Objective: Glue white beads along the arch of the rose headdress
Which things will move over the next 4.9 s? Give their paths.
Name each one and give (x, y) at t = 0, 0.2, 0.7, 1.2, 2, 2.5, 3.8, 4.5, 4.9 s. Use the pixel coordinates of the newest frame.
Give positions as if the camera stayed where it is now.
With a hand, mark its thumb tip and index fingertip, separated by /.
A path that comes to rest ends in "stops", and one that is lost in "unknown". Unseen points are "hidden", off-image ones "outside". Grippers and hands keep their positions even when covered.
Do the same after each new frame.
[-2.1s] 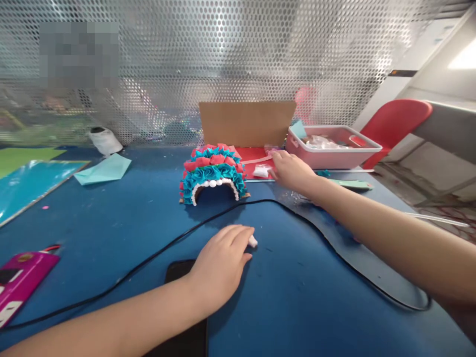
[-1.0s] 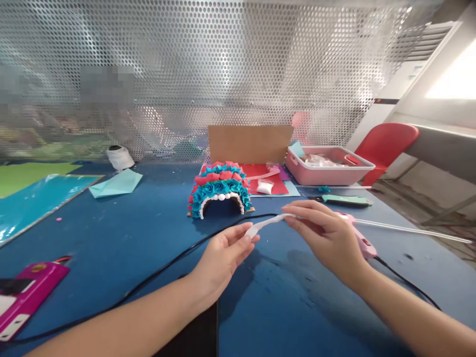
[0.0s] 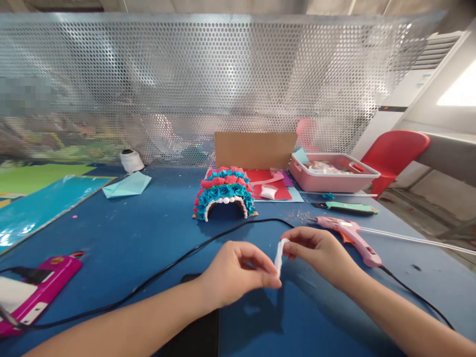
white clay lump: (280, 257) (273, 250) (271, 260) (275, 255) (276, 265) (271, 258) (267, 246) (271, 259) (271, 236)
left hand: (283, 277)/(273, 270) (270, 245)/(274, 253) (275, 261)/(266, 257) (268, 247)/(273, 257) (277, 269)/(277, 269) (271, 260)/(265, 257) (265, 250)/(259, 250) (275, 266)/(273, 265) (255, 235)/(256, 237)
right hand: (280, 245)/(281, 245) (281, 247)/(285, 249) (273, 266)/(270, 266) (286, 250)/(287, 253) (282, 247)/(283, 251) (275, 264)/(270, 261) (278, 249)/(273, 247) (276, 265)/(264, 260) (288, 233)/(288, 234)

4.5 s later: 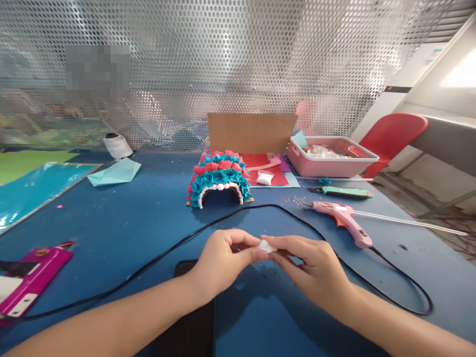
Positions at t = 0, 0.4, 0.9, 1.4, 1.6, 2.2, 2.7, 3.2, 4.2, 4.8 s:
white clay lump: (266, 247) (266, 223) (270, 249) (278, 246) (270, 237) (264, 241) (262, 244) (261, 248) (260, 246) (265, 243)
left hand: (269, 254)/(267, 252) (250, 223)/(251, 225) (271, 255)/(267, 248) (275, 267)/(282, 258) (263, 239)/(267, 237) (257, 233)/(256, 232) (267, 251)/(269, 239) (268, 248)/(264, 241) (269, 246)/(265, 240) (264, 239)/(258, 240)
right hand: (270, 253)/(259, 248) (283, 220)/(283, 221) (275, 249)/(265, 250) (286, 229)/(274, 218) (280, 238)/(274, 214) (283, 239)/(272, 241) (273, 254)/(261, 245) (276, 251)/(266, 247) (271, 248)/(264, 249) (271, 244)/(262, 242)

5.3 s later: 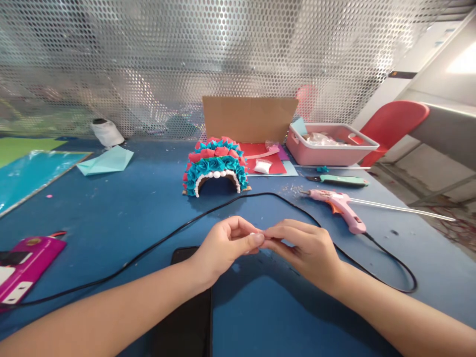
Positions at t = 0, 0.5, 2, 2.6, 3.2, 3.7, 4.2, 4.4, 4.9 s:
white clay lump: (260, 235) (259, 235) (238, 237) (239, 238) (239, 239) (239, 238) (239, 237) (239, 238) (239, 233)
left hand: (266, 235)/(256, 237) (264, 236)/(256, 235) (246, 215)/(251, 228) (247, 218)/(254, 228) (249, 218)/(255, 228) (248, 217)/(254, 227) (247, 218)/(254, 228) (247, 218)/(254, 229) (246, 216)/(254, 221)
right hand: (265, 242)/(263, 241) (274, 230)/(268, 230) (272, 209)/(273, 214) (272, 210)/(268, 213) (268, 216)/(263, 216) (263, 219)/(263, 222) (261, 220)/(260, 220) (259, 218)/(259, 221) (259, 223)/(254, 223)

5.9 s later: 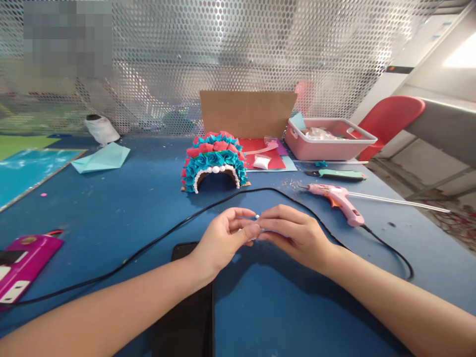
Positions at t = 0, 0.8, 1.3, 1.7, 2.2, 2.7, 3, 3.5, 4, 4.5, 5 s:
white clay lump: (253, 236) (245, 230) (252, 224) (250, 225) (253, 229) (244, 231) (243, 230) (252, 230) (246, 230) (239, 230) (238, 231)
left hand: (262, 225)/(255, 218) (261, 227)/(255, 217) (259, 219)/(257, 217) (255, 215)/(258, 217) (267, 230)/(262, 222) (266, 229)/(253, 225) (264, 229)/(248, 227) (260, 225)/(260, 220) (248, 208)/(250, 222) (244, 209)/(249, 224) (245, 210)/(248, 225)
right hand: (263, 237)/(255, 230) (271, 226)/(264, 229) (277, 208)/(272, 210) (268, 220)/(269, 218) (266, 236)/(262, 231) (264, 241)/(261, 232) (264, 237)/(261, 236) (286, 198)/(279, 202) (279, 201)/(281, 205) (283, 198)/(278, 204) (279, 203)/(277, 205)

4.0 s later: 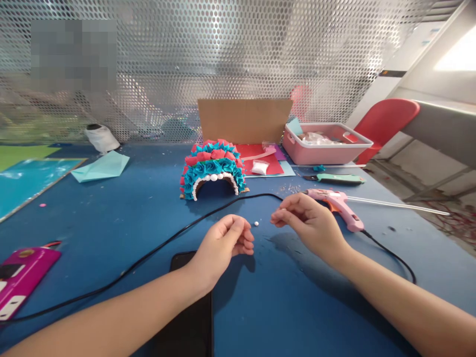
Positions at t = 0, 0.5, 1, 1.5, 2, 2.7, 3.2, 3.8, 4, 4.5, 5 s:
white clay lump: (245, 239) (237, 239) (237, 241) (235, 242) (235, 240) (235, 239) (235, 240) (235, 232) (243, 236) (252, 244) (253, 241)
left hand: (247, 217)/(249, 231) (242, 218)/(247, 233) (243, 218)/(247, 234) (243, 219)/(247, 235) (242, 217)/(247, 234) (241, 216)/(246, 232) (242, 217)/(247, 234) (238, 214)/(249, 224) (248, 222)/(254, 220) (269, 246)/(261, 229) (265, 239)/(249, 234)
right hand: (277, 209)/(280, 213) (281, 206)/(277, 212) (278, 211)/(276, 213) (275, 212)/(273, 217) (275, 212)/(274, 212) (270, 221)/(267, 220) (261, 225)/(262, 224) (268, 221)/(260, 221) (271, 217)/(263, 218) (264, 251)/(254, 243) (265, 244)/(259, 245)

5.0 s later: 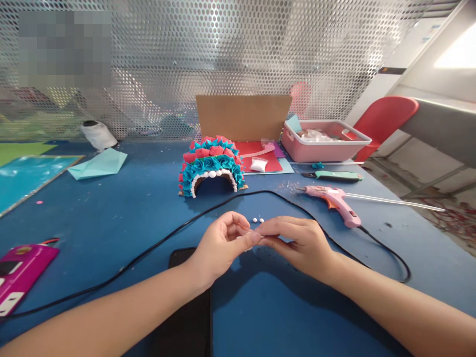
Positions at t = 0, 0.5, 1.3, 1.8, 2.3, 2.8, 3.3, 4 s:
white clay lump: (251, 236) (244, 238) (248, 234) (244, 235) (243, 235) (243, 234) (238, 232) (239, 236)
small white clay piece: hidden hidden (269, 212) (275, 209) (274, 212) (274, 216) (273, 220) (265, 224)
left hand: (263, 234)/(247, 229) (260, 235)/(244, 235) (258, 235)/(256, 226) (258, 237)/(257, 228) (259, 235)/(257, 227) (259, 233)/(258, 227) (251, 223)/(255, 229) (258, 230)/(257, 228)
right hand: (263, 239)/(257, 240) (264, 243)/(259, 242) (275, 212)/(272, 214) (276, 211)/(268, 206) (272, 216)/(270, 217) (274, 213)/(276, 218) (270, 223)/(267, 221) (269, 225)/(266, 228)

